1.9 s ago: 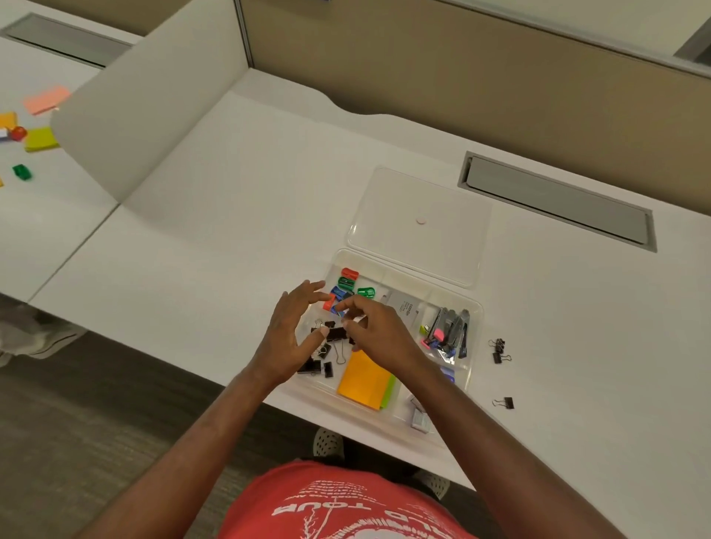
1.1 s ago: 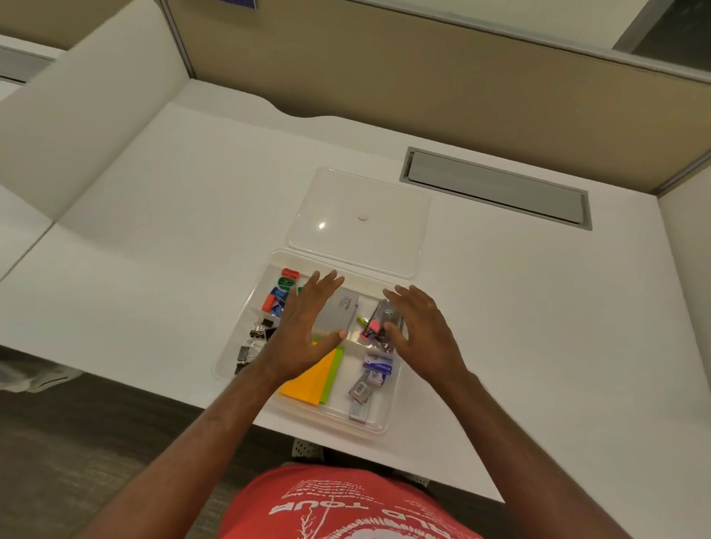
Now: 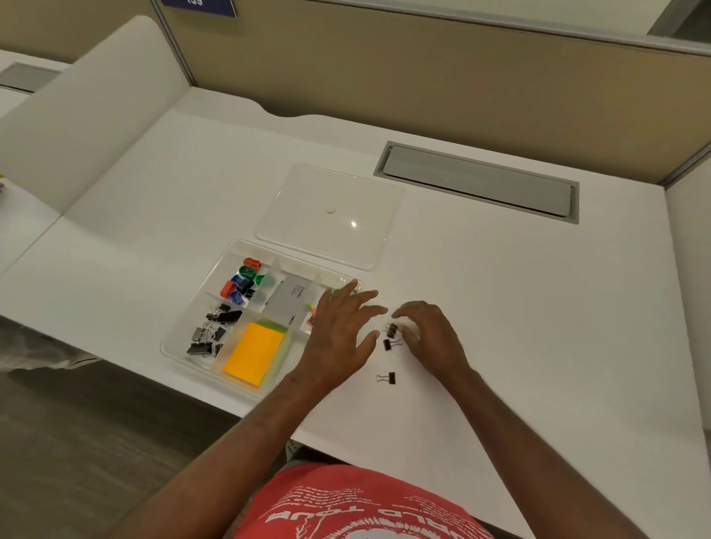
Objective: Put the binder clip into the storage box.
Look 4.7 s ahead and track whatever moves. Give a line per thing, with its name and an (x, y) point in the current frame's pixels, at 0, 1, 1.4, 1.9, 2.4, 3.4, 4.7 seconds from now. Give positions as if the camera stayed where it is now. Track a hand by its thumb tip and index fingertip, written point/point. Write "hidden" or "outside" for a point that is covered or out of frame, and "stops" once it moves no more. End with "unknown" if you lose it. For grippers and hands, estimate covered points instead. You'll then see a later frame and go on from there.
black binder clip: (392, 330) (402, 336) (432, 345) hidden hidden hidden hidden
black binder clip: (389, 345) (380, 347) (375, 345) (375, 339) (313, 318) (187, 328) hidden
black binder clip: (390, 378) (390, 378) (390, 378) (390, 377) (367, 324) (211, 314) hidden
left hand: (376, 329)/(381, 307) (378, 349)/(370, 342) (376, 349)/(371, 340) (375, 344)/(370, 336) (314, 323)/(311, 314) (181, 334)/(184, 322) (273, 208)/(275, 180)
right hand: (401, 329)/(395, 319) (410, 330)/(411, 334) (433, 331)/(434, 341) (389, 385)/(398, 369) (358, 329)/(371, 328) (196, 319)/(208, 313) (340, 208)/(362, 181)

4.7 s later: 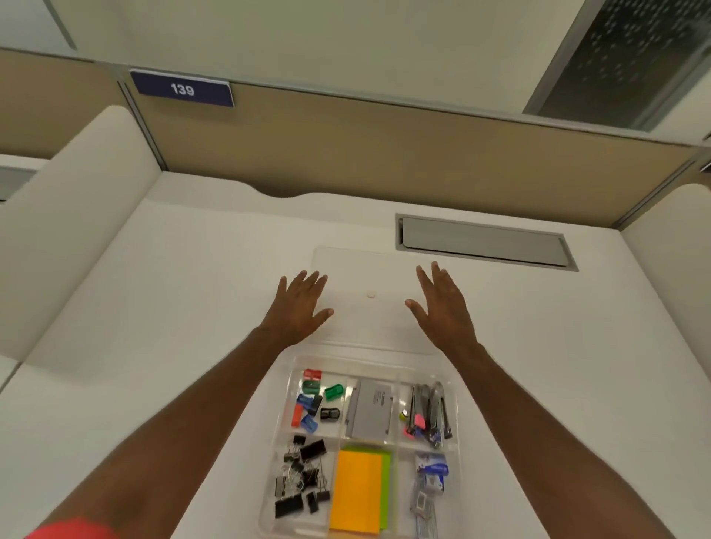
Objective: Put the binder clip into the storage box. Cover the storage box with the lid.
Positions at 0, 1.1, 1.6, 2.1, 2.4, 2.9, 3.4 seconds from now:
clear plastic lid: (371, 297) (372, 278) (376, 229) (376, 258) (376, 301) (376, 383) (372, 426)
left hand: (329, 307)/(320, 275) (305, 263)/(305, 259) (295, 209)/(303, 206) (295, 236)/(299, 237) (299, 285)/(292, 288) (292, 368)/(291, 380) (295, 414)/(278, 417)
right hand: (410, 299)/(423, 268) (435, 281)/(433, 276) (454, 242)/(445, 246) (455, 269)/(454, 270) (456, 307)/(461, 308) (460, 393)/(467, 390) (467, 438)/(469, 433)

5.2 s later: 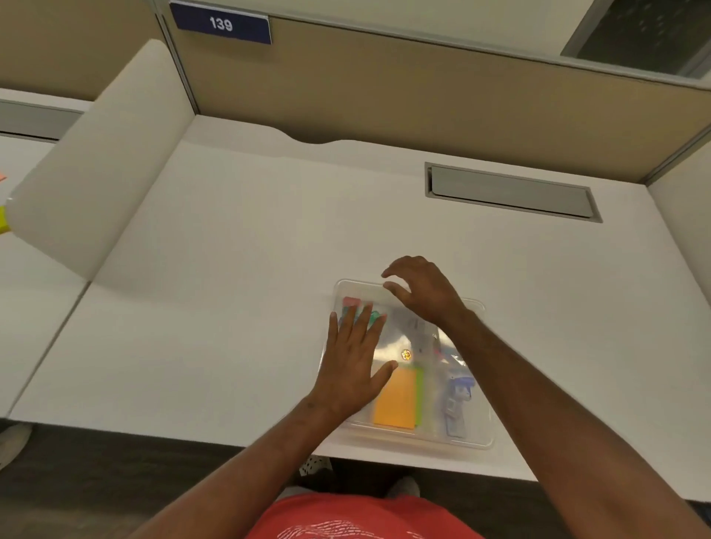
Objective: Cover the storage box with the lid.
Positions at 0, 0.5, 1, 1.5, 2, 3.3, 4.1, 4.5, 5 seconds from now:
left hand: (391, 360)/(380, 315) (465, 400)/(451, 354) (484, 419)/(452, 361) (486, 418)/(453, 358) (484, 420)/(453, 358) (424, 357)/(413, 338) (369, 367)/(348, 324) (372, 338)/(353, 298) (373, 335)/(356, 290)
right hand: (389, 283)/(387, 276) (436, 299)/(430, 291) (436, 301)/(428, 289) (434, 300)/(430, 292) (441, 296)/(433, 293) (419, 360)/(419, 317) (416, 360)/(415, 319) stops

